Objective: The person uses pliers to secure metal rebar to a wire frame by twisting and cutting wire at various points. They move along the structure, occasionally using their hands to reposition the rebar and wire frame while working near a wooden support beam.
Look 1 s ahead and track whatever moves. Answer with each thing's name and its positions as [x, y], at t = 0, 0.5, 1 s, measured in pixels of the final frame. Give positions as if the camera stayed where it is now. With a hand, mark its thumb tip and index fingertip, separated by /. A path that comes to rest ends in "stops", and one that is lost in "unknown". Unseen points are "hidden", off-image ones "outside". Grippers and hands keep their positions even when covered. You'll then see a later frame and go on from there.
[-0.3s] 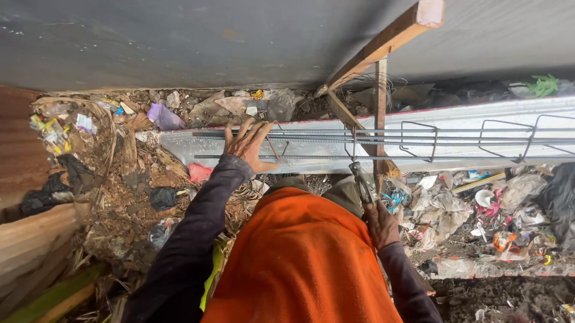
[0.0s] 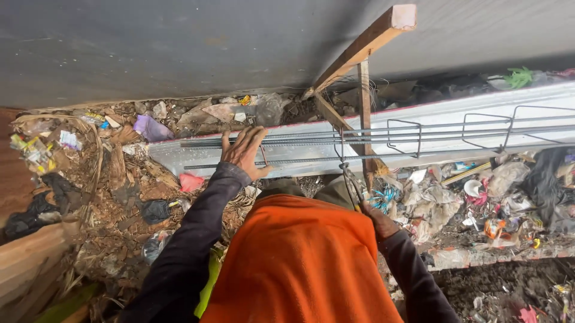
right hand: [363, 205]/[356, 210] [362, 205]/[373, 198] [362, 202]/[351, 209]

